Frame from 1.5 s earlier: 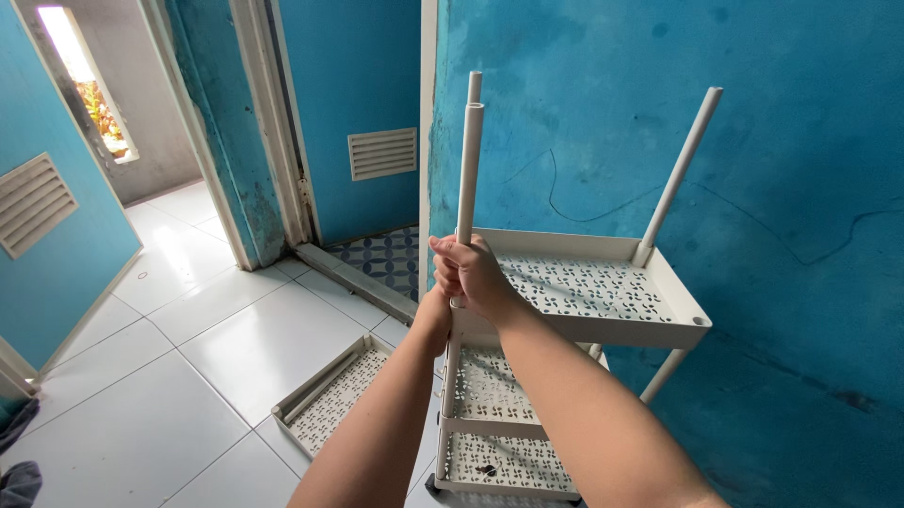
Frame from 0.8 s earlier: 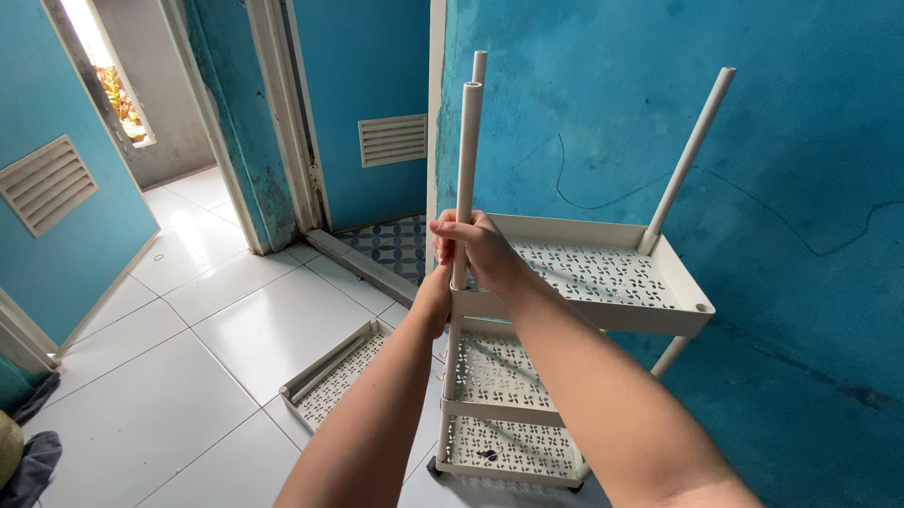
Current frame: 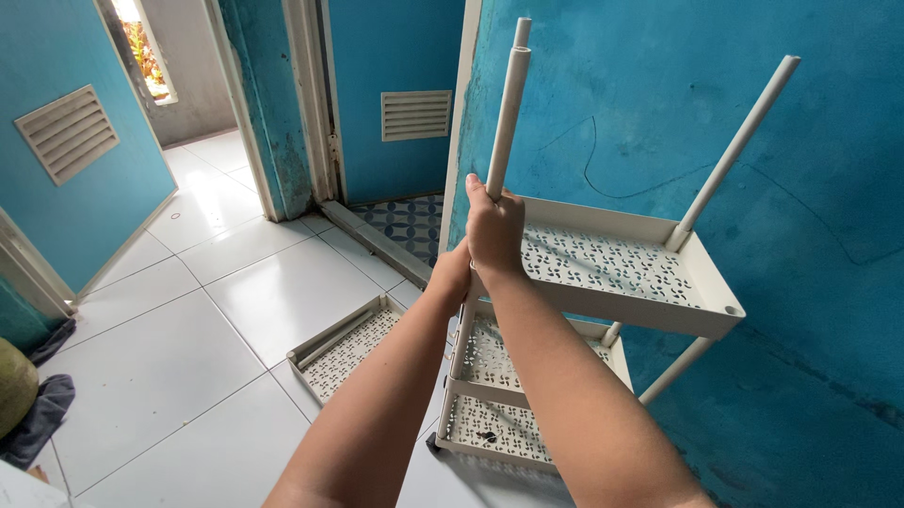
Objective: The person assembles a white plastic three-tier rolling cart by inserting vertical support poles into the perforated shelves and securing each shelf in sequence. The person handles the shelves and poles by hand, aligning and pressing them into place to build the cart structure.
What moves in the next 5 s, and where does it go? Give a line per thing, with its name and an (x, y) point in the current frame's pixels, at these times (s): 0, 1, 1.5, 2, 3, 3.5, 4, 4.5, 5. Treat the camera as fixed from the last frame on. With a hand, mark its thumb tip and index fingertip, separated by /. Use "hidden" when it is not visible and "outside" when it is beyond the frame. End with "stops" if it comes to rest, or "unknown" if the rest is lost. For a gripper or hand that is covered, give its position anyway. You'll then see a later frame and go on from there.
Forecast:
white plastic rolling cart: (565, 339) (556, 325) (556, 325) (556, 325) (556, 325) (556, 325) (556, 325) (556, 325) (536, 325)
white support pole: (500, 162) (502, 113) stops
white support pole: (339, 337) (339, 337) (339, 337) (341, 337) (338, 324) (325, 289) (375, 262) (842, 243) outside
left hand: (475, 233)/(487, 260) (326, 396)/(339, 409) (316, 406)/(304, 407) (317, 396)/(303, 382) (319, 379)/(329, 383) (287, 353)/(306, 359) (285, 279)/(306, 298) (579, 301)/(574, 278) (702, 330)/(678, 299)
right hand: (476, 178)/(469, 212) (366, 403)/(359, 375) (347, 385)/(353, 377) (327, 375)/(330, 360) (335, 347)/(345, 349) (320, 270)/(323, 265) (343, 248)/(337, 260) (788, 214)/(782, 246) outside

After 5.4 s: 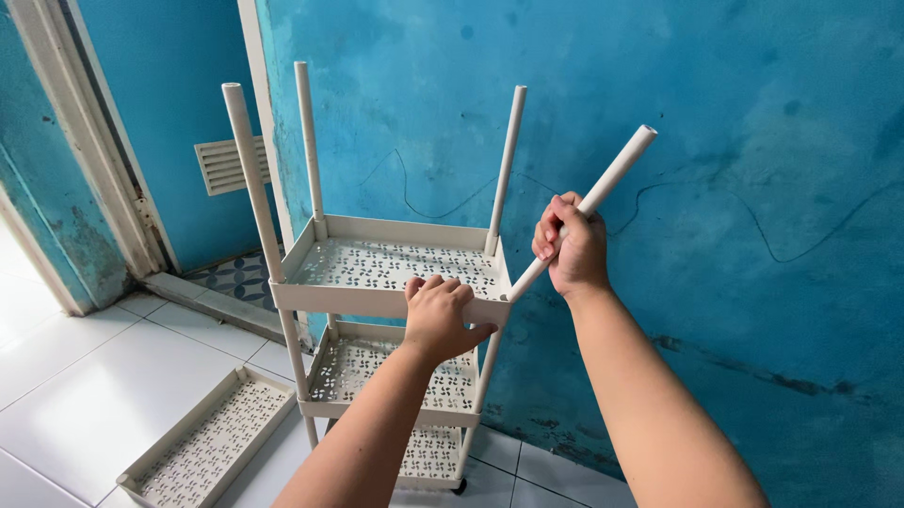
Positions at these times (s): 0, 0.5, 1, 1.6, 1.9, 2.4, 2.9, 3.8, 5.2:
white support pole: (581, 213) (563, 217) (513, 209) (526, 211) stops
right hand: (557, 197)/(563, 222) (535, 208)/(539, 229) (486, 213)/(509, 246) (497, 207)/(515, 239) (502, 202)/(502, 236) (488, 226)/(513, 257) (499, 217)/(502, 252) (493, 230)/(511, 261) (497, 222)/(491, 251)

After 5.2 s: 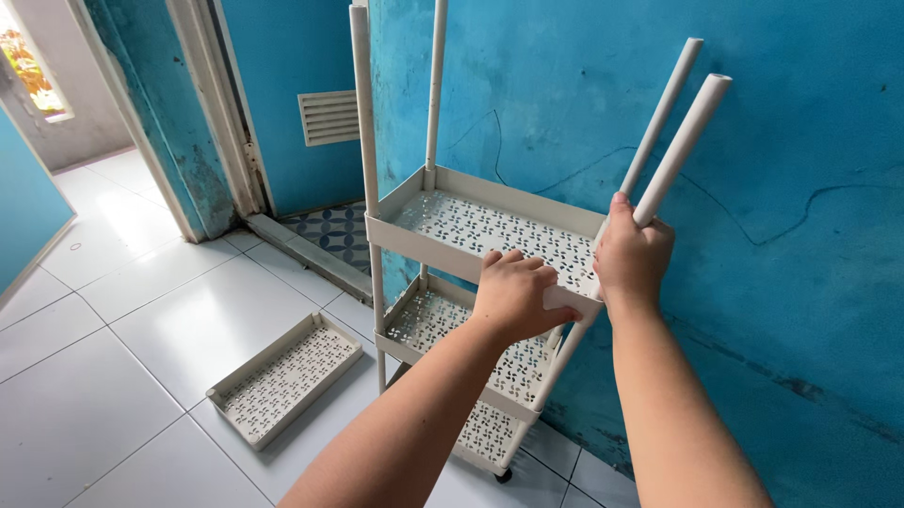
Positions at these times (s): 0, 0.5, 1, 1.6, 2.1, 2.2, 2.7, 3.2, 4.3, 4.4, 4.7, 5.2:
white plastic rolling cart: (473, 325) (474, 328) (469, 324) (470, 341) (482, 306) stops
white support pole: (658, 188) (649, 196) (653, 195) (680, 216) stops
white perforated shelf tray: (287, 378) (287, 378) (287, 378) (287, 378) (287, 378) (287, 378) (287, 378) (293, 387) (229, 307) (222, 281) (215, 204) (379, 19)
left hand: (575, 327)/(546, 293) (574, 331)/(547, 292) (574, 331)/(545, 291) (554, 309)/(548, 269) (324, 390)/(305, 380) (298, 401)/(282, 396) (269, 459)/(248, 471) (274, 470)/(266, 473) (187, 419)/(197, 417) (175, 396)/(186, 390) (113, 322)/(142, 321) (29, 86)/(144, 96)
right hand: (618, 195)/(606, 230) (616, 197)/(631, 238) (616, 185)/(619, 231) (550, 271)/(607, 243) (347, 364)/(342, 342) (333, 382)/(328, 363) (337, 407)/(336, 396) (343, 419)/(348, 406) (297, 245)/(315, 228) (292, 226)/(307, 213) (311, 162)/(323, 130) outside

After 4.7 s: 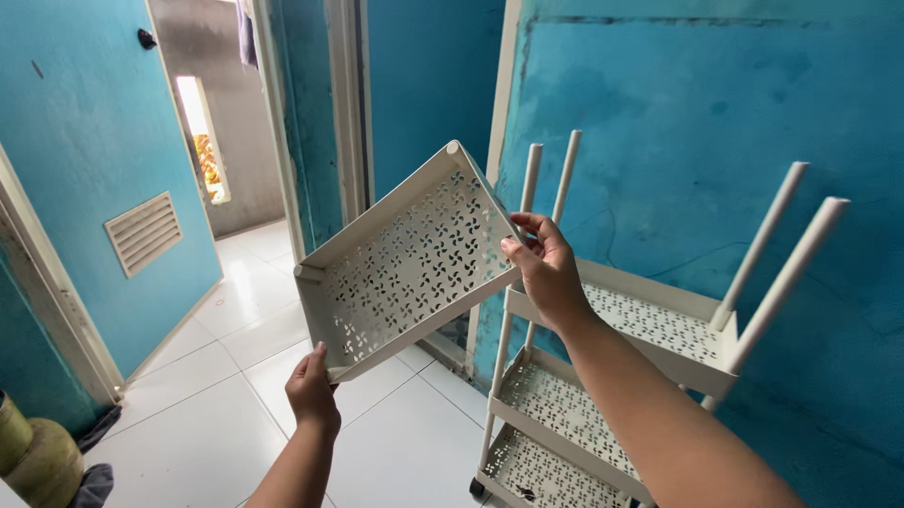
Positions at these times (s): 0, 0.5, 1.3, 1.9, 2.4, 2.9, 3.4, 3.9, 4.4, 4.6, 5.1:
white plastic rolling cart: (586, 395) (586, 395) (586, 395) (586, 395) (586, 395) (586, 395) (606, 343) (601, 339) (598, 339) (596, 334) (588, 333)
white support pole: (528, 198) (528, 198) (528, 198) (528, 198) (521, 223) (523, 222) (525, 222) (606, 202) stops
white support pole: (784, 285) (784, 285) (784, 285) (784, 285) (784, 285) (784, 285) (784, 285) (784, 285) (816, 305) (826, 307) (823, 301)
white perforated shelf tray: (410, 264) (556, 148) (670, 111) (669, 136) (671, 145) (673, 144) (661, 137) (649, 136) (643, 144) (642, 144) (637, 136)
left hand: (319, 347)/(331, 349) (379, 195)/(408, 196) (510, 81)/(520, 96) (517, 115)/(533, 129) (521, 99)/(545, 153) (527, 106)/(536, 152) (513, 110)/(517, 151) (856, 260)/(804, 236) (863, 234)/(850, 257) (804, 164)/(860, 198) (843, 132)/(861, 183)
right hand: (507, 241)/(509, 218) (772, 150)/(755, 112) (883, 95)/(889, 120) (843, 122)/(859, 143) (844, 130)/(855, 149) (840, 129)/(851, 140) outside/(863, 138) outside/(857, 142) (900, 138)/(857, 144) outside/(859, 131) (886, 133)/(810, 179)

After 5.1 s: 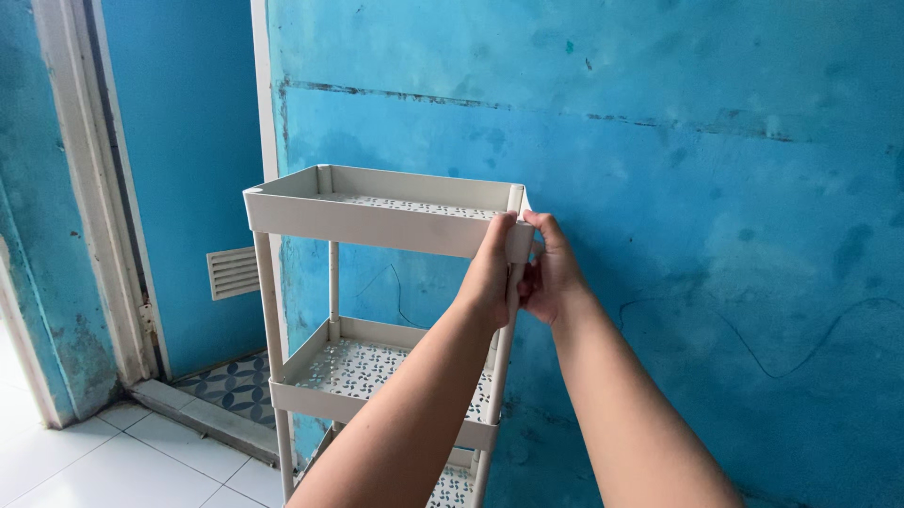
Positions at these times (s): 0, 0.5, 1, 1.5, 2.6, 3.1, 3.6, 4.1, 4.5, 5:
white plastic rolling cart: (384, 395) (387, 405) (388, 419) (372, 444) (324, 438) (300, 447) (313, 439) (314, 406) (318, 411) (311, 419)
white support pole: (504, 346) (508, 352) (495, 379) (337, 426) (208, 388) (183, 351) (157, 312) stops
white perforated shelf tray: (395, 210) (399, 216) (393, 217) (329, 228) (320, 220) (298, 223) (296, 223) (290, 217) (294, 221) (301, 225)
left hand: (506, 213)/(526, 248) (507, 222)/(530, 253) (475, 235)/(504, 265) (277, 231)/(377, 288) (200, 199)/(235, 263) (183, 192)/(141, 171) (291, 217)/(288, 234) (275, 234)/(272, 241) (284, 242)/(270, 246) (264, 238)/(214, 264)
right hand: (532, 213)/(507, 244) (535, 223)/(509, 240) (584, 232)/(558, 249) (475, 252)/(457, 246) (419, 208)/(386, 258) (374, 217)/(351, 256) (324, 205)/(300, 220) (228, 320)/(281, 232) (232, 318)/(282, 237) (333, 275)/(368, 221)

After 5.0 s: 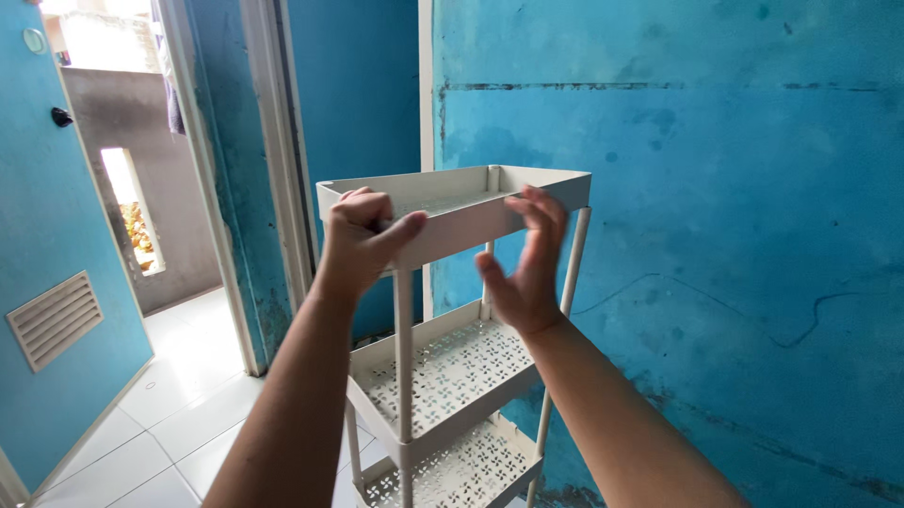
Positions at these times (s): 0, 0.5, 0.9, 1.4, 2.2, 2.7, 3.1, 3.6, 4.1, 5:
white plastic rolling cart: (449, 388) (444, 391) (426, 393) (430, 386) (418, 356) (434, 356) (475, 374) (415, 381) (416, 367) (441, 368)
white perforated shelf tray: (455, 209) (449, 210) (411, 199) (406, 203) (410, 204) (426, 203) (464, 204) (409, 210) (401, 199) (432, 201)
left hand: (424, 219)/(384, 241) (363, 173)/(371, 156) (578, 267)/(546, 203) (540, 291)/(520, 206) (539, 252)/(518, 222) (537, 257)/(513, 229) (502, 275)/(483, 232) (343, 259)/(336, 185) (484, 268)/(460, 196) (414, 251)/(384, 241)
right hand: (481, 256)/(516, 206) (600, 246)/(560, 260) (582, 251)/(588, 214) (570, 234)/(556, 203) (575, 233)/(535, 208) (565, 232)/(535, 217) (646, 193)/(617, 181) (508, 202)/(491, 206) (484, 195)/(470, 209) (431, 210)/(424, 225)

